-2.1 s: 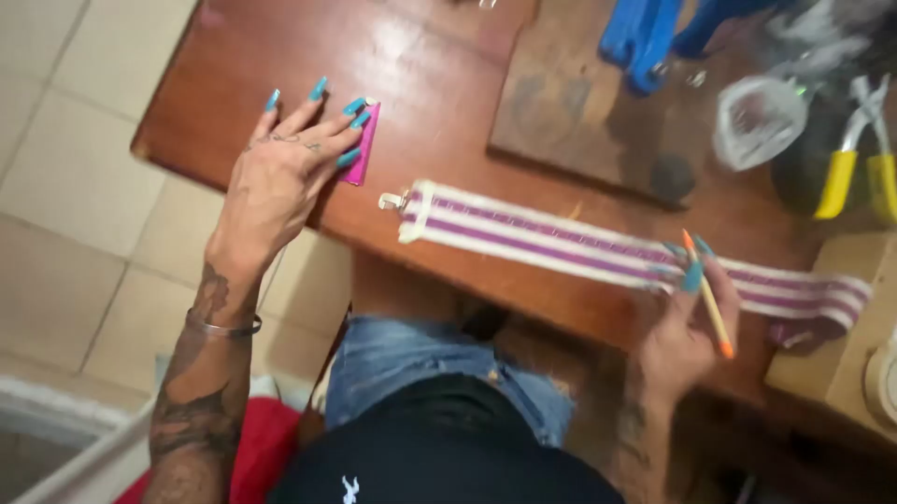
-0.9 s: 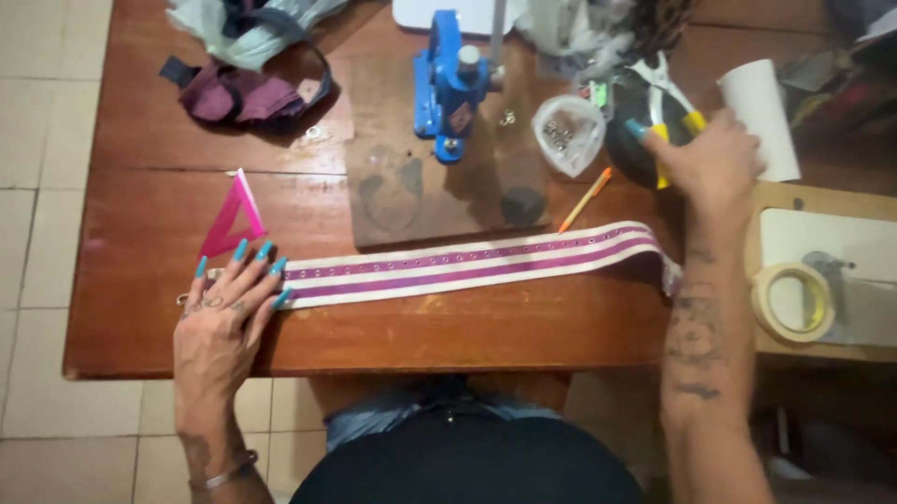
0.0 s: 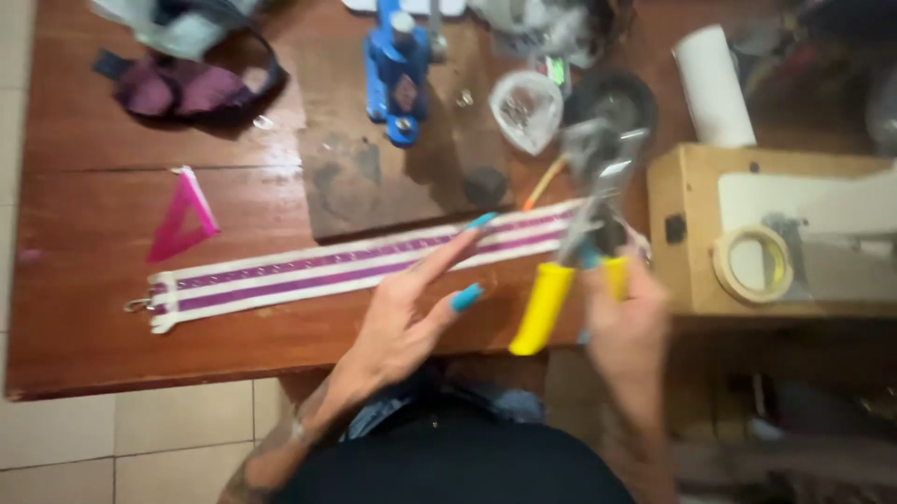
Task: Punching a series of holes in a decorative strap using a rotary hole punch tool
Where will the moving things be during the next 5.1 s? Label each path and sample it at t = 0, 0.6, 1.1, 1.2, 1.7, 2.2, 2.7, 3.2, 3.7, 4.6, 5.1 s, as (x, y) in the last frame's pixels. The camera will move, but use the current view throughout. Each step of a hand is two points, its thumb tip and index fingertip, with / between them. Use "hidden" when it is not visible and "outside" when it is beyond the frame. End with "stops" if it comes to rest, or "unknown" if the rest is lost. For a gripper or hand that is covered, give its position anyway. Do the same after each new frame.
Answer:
white and purple striped strap: (399, 258) (399, 258) (399, 258) (399, 258) (399, 258) (412, 275) (409, 271) (430, 278) (422, 282) (406, 292) (406, 292)
yellow-handled rotary hole punch: (586, 238) (565, 315) (590, 337) (604, 343) (679, 358) (632, 357) (628, 362) (628, 350) (624, 348) (612, 354) (612, 351)
left hand: (472, 294)/(479, 227) (573, 318)/(602, 319) (640, 320)/(651, 327) (655, 347)/(678, 332) (685, 354)/(699, 350) (497, 321)/(512, 265) (555, 271)/(570, 234) (554, 283)/(570, 254) (549, 303)/(572, 281) (537, 313)/(562, 289) (538, 314)/(561, 289)
right hand: (592, 262)/(591, 264) (575, 399)/(550, 316) (577, 353)/(553, 330) (579, 358)/(569, 335) (676, 444)/(580, 375) (593, 404)/(578, 389) (603, 401)/(583, 383) (606, 389)/(588, 372) (605, 389)/(587, 375) (594, 391)/(574, 385) (595, 386)/(575, 391)

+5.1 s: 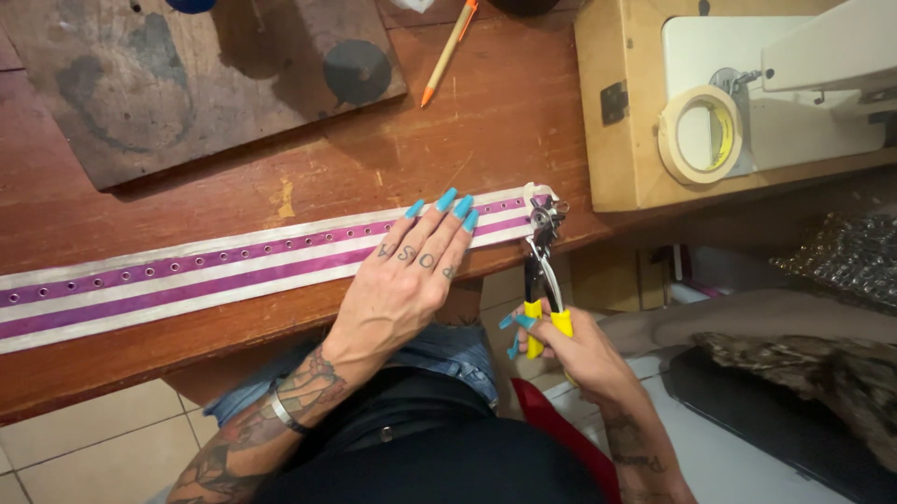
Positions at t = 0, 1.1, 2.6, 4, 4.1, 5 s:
yellow-handled rotary hole punch: (544, 283) (543, 286) (530, 292) (528, 293) (528, 292) (517, 294)
left hand: (447, 259)/(472, 221) (579, 308)/(570, 306) (387, 281)/(407, 233) (394, 283)/(410, 238) (396, 283)/(412, 234) (385, 285)/(407, 237)
right hand: (531, 321)/(510, 330) (529, 339)/(528, 337) (515, 335)/(495, 341) (491, 337)/(507, 358) (493, 334)/(497, 342) (492, 344)/(481, 340)

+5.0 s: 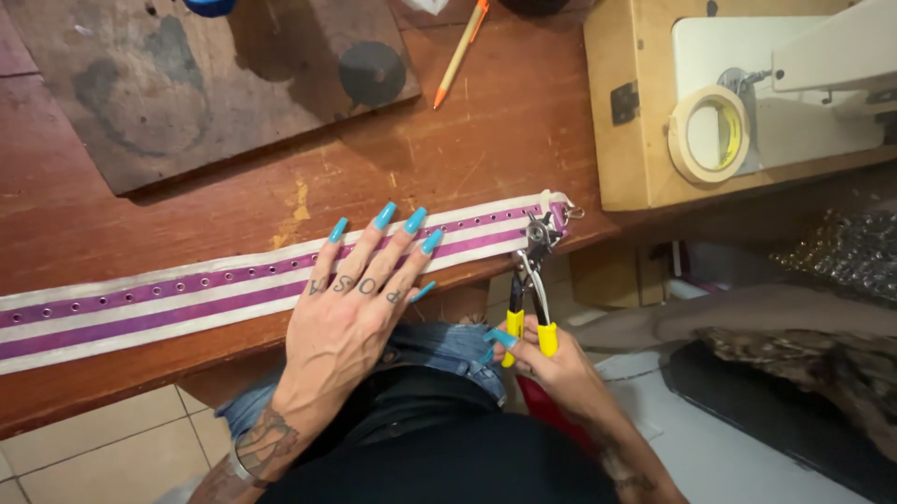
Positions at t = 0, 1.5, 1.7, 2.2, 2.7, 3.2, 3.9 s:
white and purple striped strap: (273, 281) (273, 281) (273, 281) (273, 281) (273, 281) (262, 284) (249, 291)
yellow-handled rotary hole punch: (531, 293) (526, 294) (529, 307) (517, 299) (517, 300) (515, 298) (504, 302)
left hand: (408, 287)/(429, 239) (410, 287)/(429, 243) (410, 288)/(430, 242) (411, 287)/(430, 243) (409, 288)/(428, 243) (384, 298)/(389, 241) (379, 298)/(387, 246)
right hand: (509, 343)/(496, 338) (499, 347)/(493, 333) (502, 365)/(488, 340) (499, 356)/(483, 345) (495, 356)/(484, 354) (484, 355)/(485, 357) (482, 362)/(472, 346)

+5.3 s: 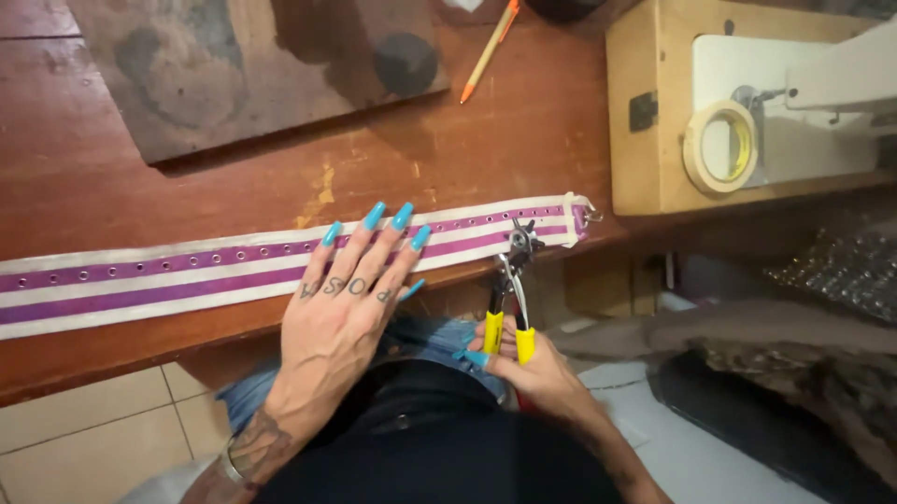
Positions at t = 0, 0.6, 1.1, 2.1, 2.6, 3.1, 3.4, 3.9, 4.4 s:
left hand: (400, 283)/(416, 238) (402, 284)/(418, 239) (401, 285)/(419, 238) (379, 294)/(389, 246) stops
right hand: (487, 362)/(474, 332) (489, 365)/(476, 346) (487, 363)/(479, 353) (483, 356)/(474, 334) (491, 357)/(474, 340) (484, 358)/(478, 350) (490, 354)/(474, 341) (483, 349)/(476, 344) (488, 352)/(477, 349)

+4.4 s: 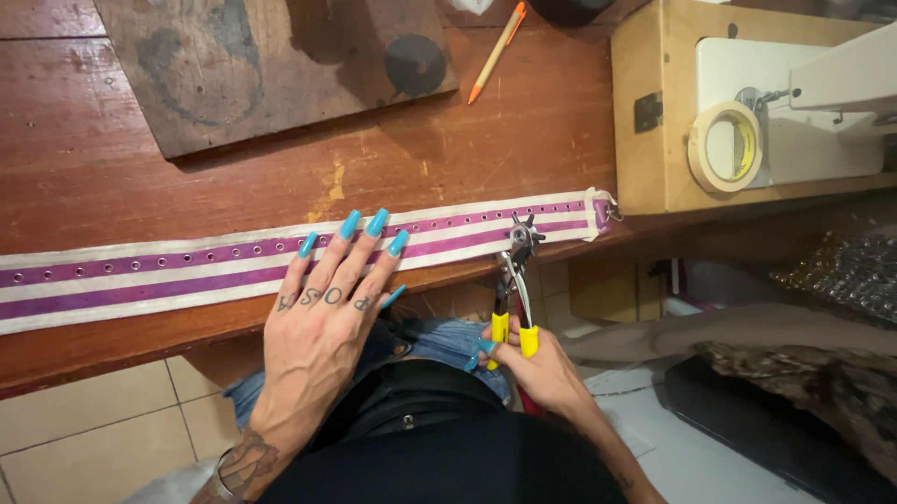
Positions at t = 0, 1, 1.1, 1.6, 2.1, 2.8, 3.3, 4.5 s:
yellow-handled rotary hole punch: (514, 294) (508, 297) (504, 298) (501, 296) (500, 296) (501, 298) (494, 304) (489, 301)
left hand: (388, 284)/(400, 237) (388, 286)/(398, 237) (382, 286)/(395, 239) (385, 285)/(397, 236) (383, 287)/(396, 236) (384, 290)/(397, 240) (376, 294)/(389, 249) (371, 293)/(386, 248)
right hand: (493, 348)/(483, 345) (482, 358)/(471, 330) (483, 360)/(470, 332) (478, 348)/(466, 341) (483, 355)/(466, 343) (473, 344)/(482, 365) (465, 360)/(455, 343) (468, 353)/(482, 369)

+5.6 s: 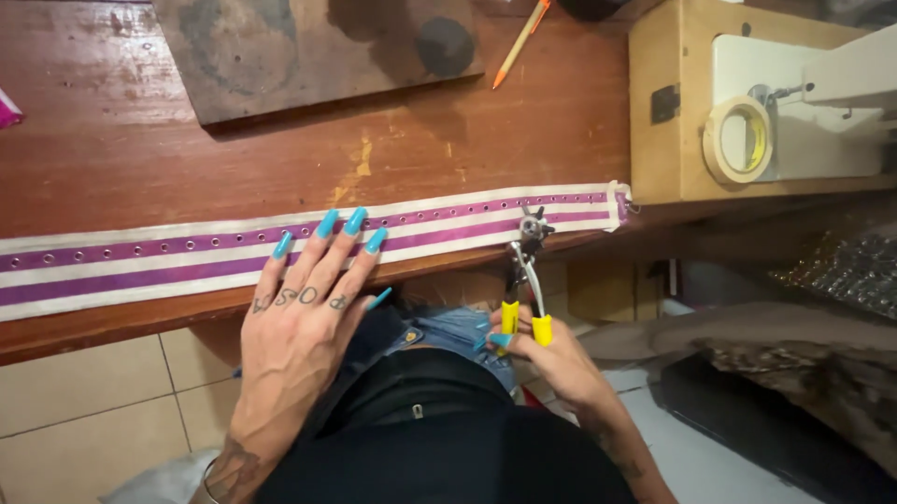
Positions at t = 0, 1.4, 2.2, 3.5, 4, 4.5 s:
white and purple striped strap: (314, 249) (288, 250) stops
yellow-handled rotary hole punch: (526, 286) (501, 289) (487, 298) (479, 288) stops
left hand: (373, 288)/(376, 237) (359, 289)/(364, 245) (345, 292)/(349, 245) (330, 293)/(333, 243) stops
right hand: (502, 341)/(485, 322) (482, 344)/(469, 344) (458, 355)/(448, 339) (464, 342)/(446, 334) (466, 349)/(445, 338) (455, 339)/(460, 349)

